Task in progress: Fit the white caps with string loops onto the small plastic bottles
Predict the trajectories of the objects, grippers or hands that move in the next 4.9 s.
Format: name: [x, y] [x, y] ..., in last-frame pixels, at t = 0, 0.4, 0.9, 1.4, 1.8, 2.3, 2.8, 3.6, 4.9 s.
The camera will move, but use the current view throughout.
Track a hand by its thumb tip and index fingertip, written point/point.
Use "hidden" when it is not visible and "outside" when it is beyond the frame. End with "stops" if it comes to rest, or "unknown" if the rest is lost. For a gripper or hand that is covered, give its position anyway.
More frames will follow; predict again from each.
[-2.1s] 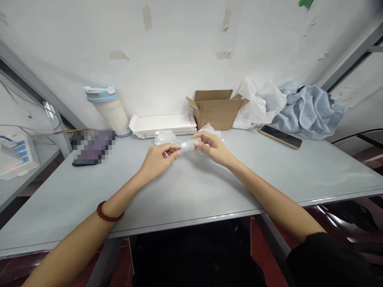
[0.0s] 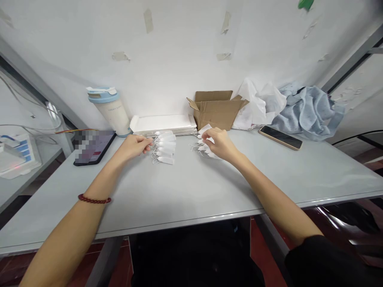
small translucent bottle with white cap: hidden hidden hidden [204, 149] [199, 149] [195, 156] stops
left hand: [153, 141]/[152, 146] [155, 136]/[153, 145] [166, 143]/[163, 151] [163, 141]/[160, 150] [170, 146]/[167, 156] [185, 163]/[181, 170] stops
right hand: [206, 140]/[203, 141] [205, 144]/[201, 143] [204, 151]/[200, 148] [204, 149]/[198, 148] [199, 151]/[194, 149] [193, 158]/[188, 157] stops

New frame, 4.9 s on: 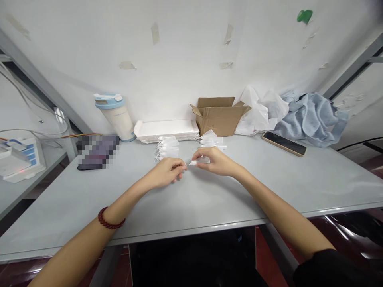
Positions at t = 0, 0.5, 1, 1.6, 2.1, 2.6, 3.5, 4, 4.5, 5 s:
small translucent bottle with white cap: [200, 161] [200, 160] [199, 161] [197, 163] [195, 164] [195, 163] [169, 158] [169, 160] [172, 160] hidden
small translucent bottle with white cap: hidden hidden hidden hidden hidden hidden [218, 165] [217, 165] [204, 161] [201, 157]
left hand: [188, 168]/[185, 175] [187, 167]/[185, 174] [187, 167]/[185, 174] [187, 166]/[185, 174] [186, 168]/[185, 175] [186, 165]/[184, 174] [160, 158]/[153, 165] [158, 160]/[153, 166] [170, 155]/[164, 164] [182, 153]/[183, 158]
right hand: [196, 164]/[193, 163] [197, 164]/[194, 163] [196, 164]/[193, 163] [194, 163]/[190, 163] [194, 164]/[189, 165] [194, 163]/[189, 163] [207, 156]/[209, 155] [222, 168]/[220, 165] [207, 165]/[206, 163] [202, 161]/[201, 160]

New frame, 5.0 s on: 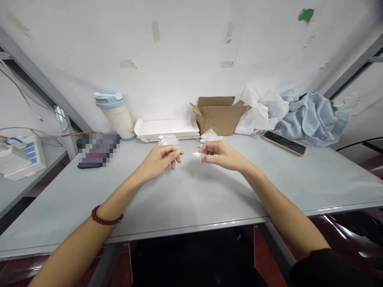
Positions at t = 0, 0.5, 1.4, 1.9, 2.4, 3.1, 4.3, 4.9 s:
small translucent bottle with white cap: [200, 155] [196, 156] [196, 156] [195, 160] [193, 165] [194, 162] [182, 154] [170, 153]
left hand: [182, 151]/[183, 157] [185, 157]/[187, 166] [186, 158]/[186, 166] [186, 162]/[186, 170] [186, 167]/[184, 177] [185, 162]/[183, 174] [171, 154]/[165, 164] [162, 154]/[155, 161]
right hand: [202, 159]/[201, 159] [198, 155]/[197, 160] [198, 155]/[197, 160] [195, 160]/[194, 164] [191, 166]/[188, 169] [192, 163]/[192, 162] [191, 162]/[191, 154] [215, 156]/[213, 152]

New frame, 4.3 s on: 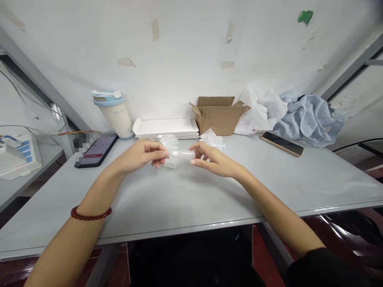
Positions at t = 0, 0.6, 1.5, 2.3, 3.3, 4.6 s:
small translucent bottle with white cap: [181, 154] [169, 153] [173, 154] hidden hidden hidden
small translucent bottle with white cap: hidden [213, 155] [211, 159] [201, 157] [200, 158] [198, 165]
left hand: [171, 154]/[164, 163] [161, 154]/[154, 160] [173, 150]/[167, 160] [186, 161]/[187, 167] [190, 163]/[190, 169] [190, 170]/[188, 181]
right hand: [191, 162]/[190, 154] [214, 156]/[212, 152] [210, 161]/[208, 161] [199, 158]/[197, 161] [198, 159]/[194, 162] [196, 168]/[196, 168]

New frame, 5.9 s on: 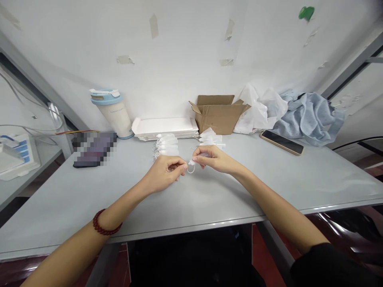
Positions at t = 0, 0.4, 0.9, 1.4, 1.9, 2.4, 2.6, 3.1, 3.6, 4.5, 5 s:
small translucent bottle with white cap: [194, 161] [196, 157] [182, 160] stops
small translucent bottle with white cap: hidden hidden [208, 146] [207, 147] [204, 146] [201, 150] [201, 152] stops
left hand: [187, 166]/[188, 174] [185, 164]/[184, 170] [181, 168]/[176, 173] [169, 156]/[159, 163] [178, 155]/[175, 165] [189, 162]/[188, 163] [187, 159]/[187, 164] [188, 159]/[188, 165] [188, 159]/[187, 166] [189, 159]/[187, 168] [189, 160]/[186, 169]
right hand: [193, 159]/[196, 164] [198, 145]/[199, 151] [214, 148]/[210, 144] [211, 154]/[212, 156] [204, 144]/[202, 150] [202, 144]/[206, 154] [201, 145]/[202, 154] [200, 147]/[199, 156] stops

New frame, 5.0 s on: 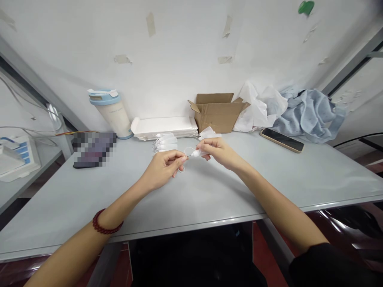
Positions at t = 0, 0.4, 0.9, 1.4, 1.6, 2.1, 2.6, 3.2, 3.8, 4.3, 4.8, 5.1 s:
small translucent bottle with white cap: [200, 152] [196, 155] [194, 157] [197, 155] [195, 158] [197, 158] [197, 158] [186, 158] [195, 161] stops
small translucent bottle with white cap: hidden hidden hidden hidden hidden hidden hidden [206, 140] [206, 140] [204, 141] [199, 146] [200, 149]
left hand: [188, 159]/[185, 168] [188, 160]/[187, 167] [188, 161]/[186, 169] [189, 162]/[189, 165] [188, 164]/[187, 170] [190, 166]/[190, 170] [186, 164]/[187, 169] [177, 164]/[177, 170] [181, 167]/[177, 175] [181, 163]/[174, 174] [182, 157]/[181, 152] [182, 157]/[179, 148]
right hand: [200, 147]/[199, 155] [197, 150]/[198, 159] [195, 152]/[195, 159] [198, 149]/[199, 156] [196, 152]/[197, 159] [197, 153]/[199, 159] [196, 152]/[200, 159] [209, 143]/[205, 142] [209, 148]/[205, 143] [205, 144]/[202, 140] [200, 139]/[203, 148] [201, 141]/[204, 150]

